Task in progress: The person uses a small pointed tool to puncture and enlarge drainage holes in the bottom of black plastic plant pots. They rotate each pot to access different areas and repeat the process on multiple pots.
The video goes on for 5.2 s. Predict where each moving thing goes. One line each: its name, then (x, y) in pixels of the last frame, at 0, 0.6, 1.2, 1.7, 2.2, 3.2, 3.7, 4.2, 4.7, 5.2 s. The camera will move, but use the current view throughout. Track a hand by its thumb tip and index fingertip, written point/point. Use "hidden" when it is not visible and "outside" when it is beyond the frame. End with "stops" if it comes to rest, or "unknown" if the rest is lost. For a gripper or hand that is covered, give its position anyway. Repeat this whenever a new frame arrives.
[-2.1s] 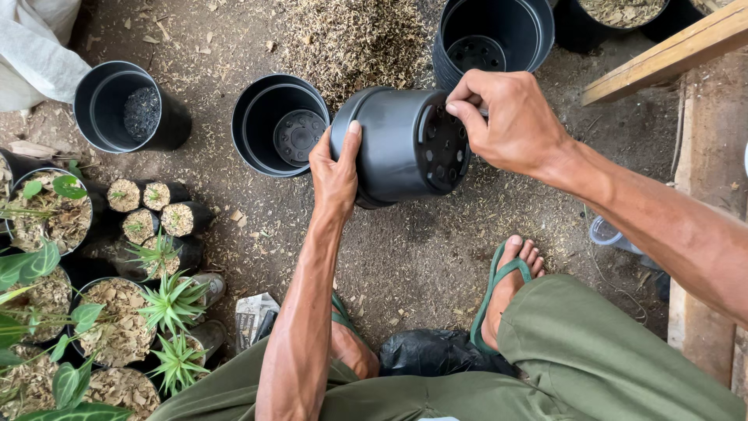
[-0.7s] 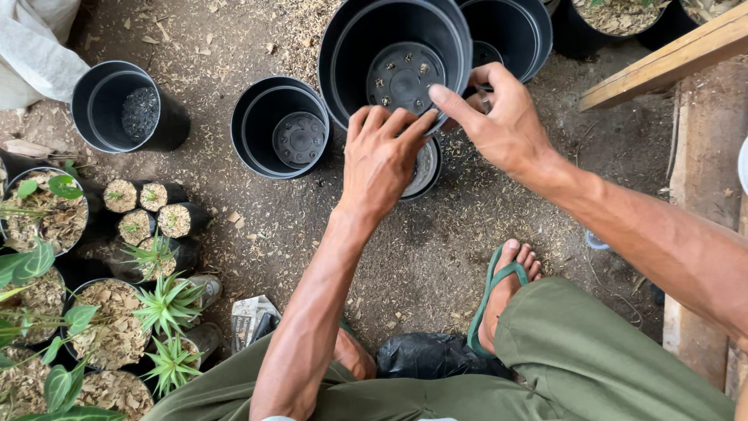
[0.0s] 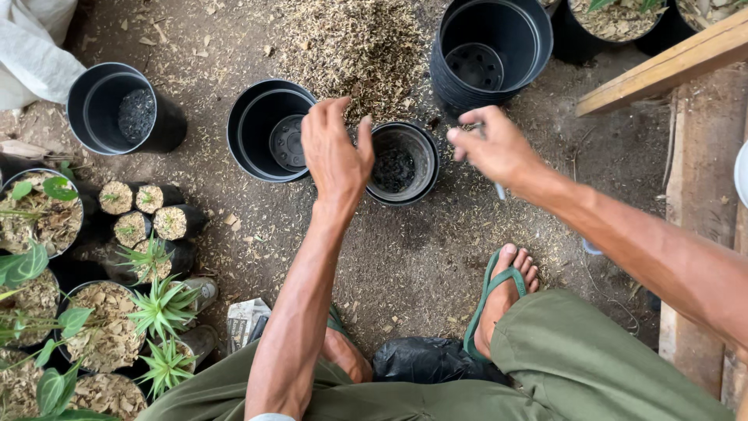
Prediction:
black plastic plant pot: (275, 131) (280, 130) (273, 129) (319, 105) (378, 126) (381, 129) (373, 133) (373, 131) (365, 127) (363, 129)
small pointed metal tool: (489, 167) (356, 149) (349, 142) (364, 133) (448, 111) (450, 118) (427, 108) (429, 109) (431, 116) (421, 121)
left hand: (367, 119)/(342, 101) (327, 139)/(325, 148) (331, 130)/(321, 142) (307, 94)/(303, 114) (322, 106)/(333, 111) (326, 103)/(340, 113) (328, 102)/(334, 119) (327, 99)/(332, 117) (327, 95)/(330, 109) (328, 96)/(328, 101)
right hand: (454, 134)/(462, 120) (350, 158)/(350, 153) (341, 144)/(349, 141) (366, 142)/(356, 142) (439, 111)/(432, 101) (425, 117)/(423, 105) (421, 114)/(422, 103) (422, 114)/(422, 105) (422, 116)/(423, 110) (422, 124)/(422, 122)

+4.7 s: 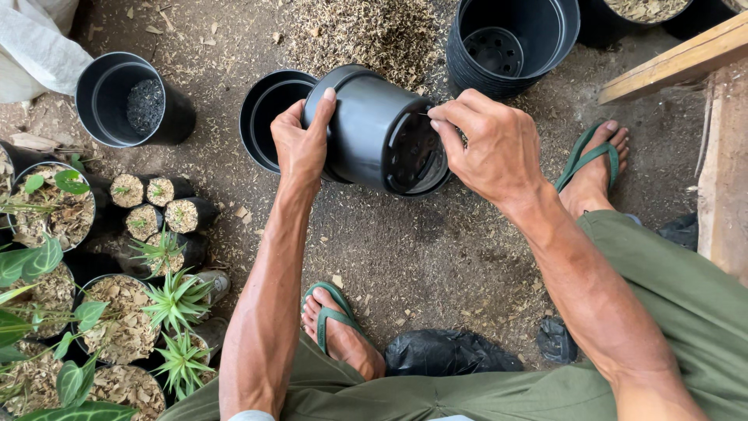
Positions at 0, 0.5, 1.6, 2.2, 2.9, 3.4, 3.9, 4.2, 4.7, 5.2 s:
black plastic plant pot: (372, 131) (369, 133) (378, 132) (375, 140) (381, 140) (378, 134) (383, 124) (382, 121) (378, 134) (387, 142)
small pointed metal tool: (442, 119) (431, 124) (456, 120) (453, 135) (449, 137) (457, 134) (457, 127) (451, 127) (433, 120) (454, 124)
left hand: (331, 94)/(335, 107) (333, 95)/(333, 99) (328, 93)/(334, 98) (322, 101)/(331, 109) (333, 102)/(337, 107) (325, 103)/(334, 106) (335, 115)/(344, 120) (339, 122)/(344, 121) (335, 123)/(342, 127) (340, 113)/(351, 125)
right hand: (433, 120)/(433, 114) (432, 128)/(432, 125) (441, 123)/(441, 115) (434, 138)/(439, 131) (436, 132)/(443, 131) (434, 129)/(436, 128) (432, 120)/(432, 124) (432, 119)/(430, 127) (436, 117)/(432, 130) (424, 117)/(428, 105)

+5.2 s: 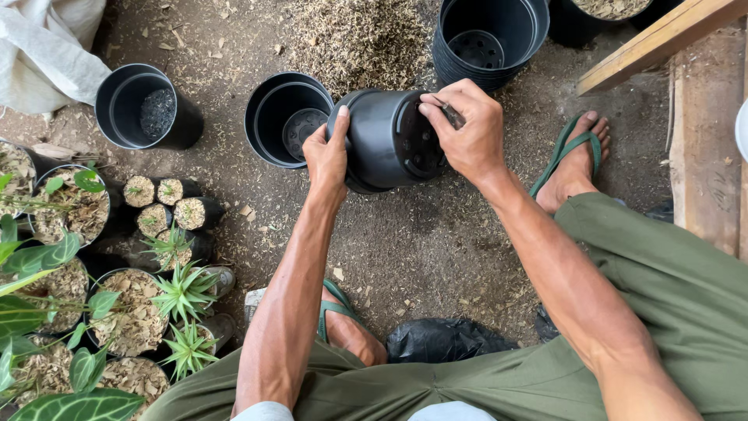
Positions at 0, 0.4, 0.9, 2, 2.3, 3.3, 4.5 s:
black plastic plant pot: (388, 139) (385, 146) (382, 148) (388, 111) (396, 124) (414, 156) (417, 147)
small pointed metal tool: (449, 111) (449, 115) (440, 122) (450, 160) (449, 172) (529, 150) (503, 162)
left hand: (344, 112)/(354, 125) (347, 112)/(351, 126) (348, 108)/(348, 118) (328, 85)/(340, 96) (340, 93)/(349, 112) (345, 126)/(359, 130) (357, 96)/(367, 115)
right hand: (421, 105)/(424, 94) (425, 117)/(426, 122) (429, 119)/(434, 128) (432, 156)/(433, 148) (435, 179)/(443, 168) (514, 147)/(509, 123) (507, 174)/(507, 164)

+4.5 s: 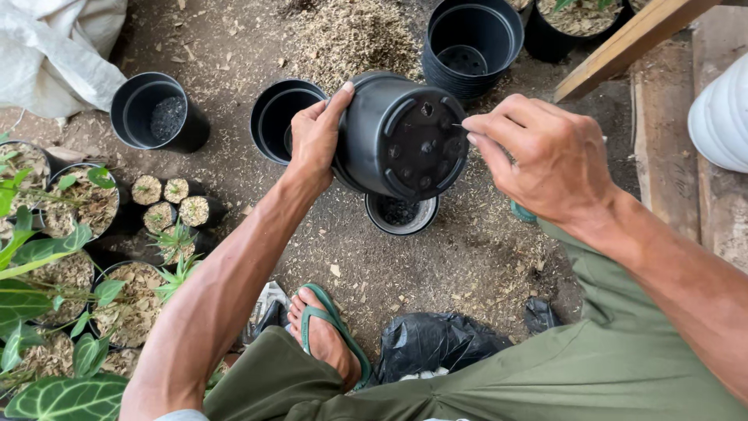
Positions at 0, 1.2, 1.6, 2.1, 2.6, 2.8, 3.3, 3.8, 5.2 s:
small pointed metal tool: (470, 129) (480, 123) (485, 123) (483, 124) (484, 124) (484, 124) (484, 128) (483, 129) (477, 150)
right hand: (474, 140)/(473, 130) (470, 134)/(462, 119) (468, 134)/(465, 120) (472, 136)/(465, 122) (476, 137)/(465, 123) (474, 138)/(463, 124) (477, 141)/(462, 127) (478, 141)/(462, 127) (457, 147)/(461, 145)

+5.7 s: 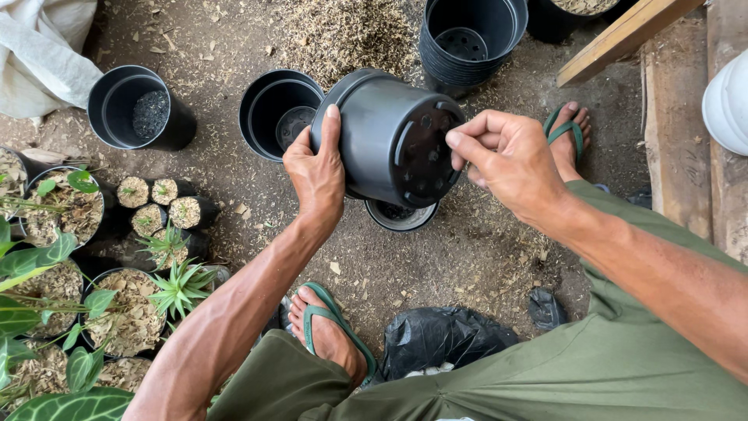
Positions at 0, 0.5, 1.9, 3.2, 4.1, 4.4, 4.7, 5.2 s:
black plastic plant pot: (389, 138) (394, 139) (384, 162) (388, 167) (345, 147) (366, 162) (384, 172) (383, 175)
small pointed metal tool: (477, 151) (470, 147) (457, 133) (452, 133) (446, 141) (483, 134) (481, 156) (458, 154)
left hand: (332, 110)/(343, 124) (341, 119)/(351, 132) (318, 161)/(370, 137) (364, 144)/(372, 145) (275, 133)/(297, 131) (300, 131)/(321, 135) (316, 133)/(334, 138) (332, 132)/(341, 142)
right hand: (453, 138)/(450, 142) (460, 136)/(456, 146) (439, 145)/(425, 113) (435, 134)/(443, 141) (446, 146)/(441, 133) (467, 136)/(462, 115) (456, 149)/(455, 132) (448, 156)/(446, 145)

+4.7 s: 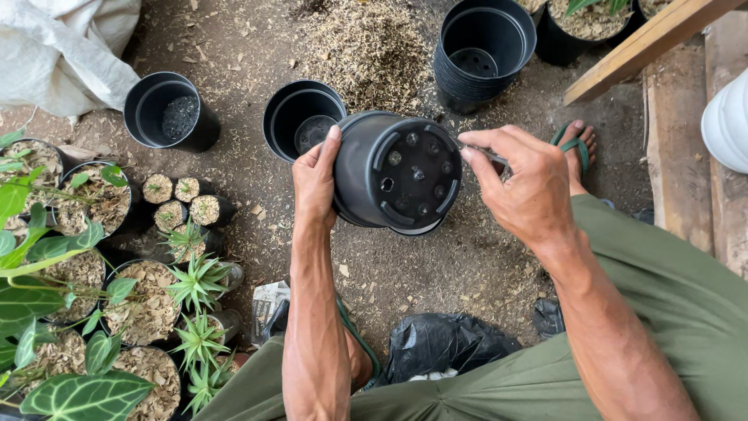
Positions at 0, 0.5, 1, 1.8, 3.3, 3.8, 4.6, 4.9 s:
black plastic plant pot: (395, 172) (394, 174) (387, 173) (379, 168) (379, 169) (384, 171) stops
small pointed metal tool: (489, 157) (467, 155) (461, 156) (463, 155) (450, 149) stops
left hand: (333, 132)/(349, 138) (348, 131)/(356, 142) (351, 128)/(355, 137) (354, 125)/(354, 132) (329, 123)/(336, 131) (337, 125)/(343, 133) (342, 127)/(347, 132) (344, 127)/(348, 134)
right hand: (465, 150)/(465, 134) (458, 156)/(456, 146) (458, 157)/(457, 150) (451, 158)/(448, 150) (457, 154)/(454, 146) stops

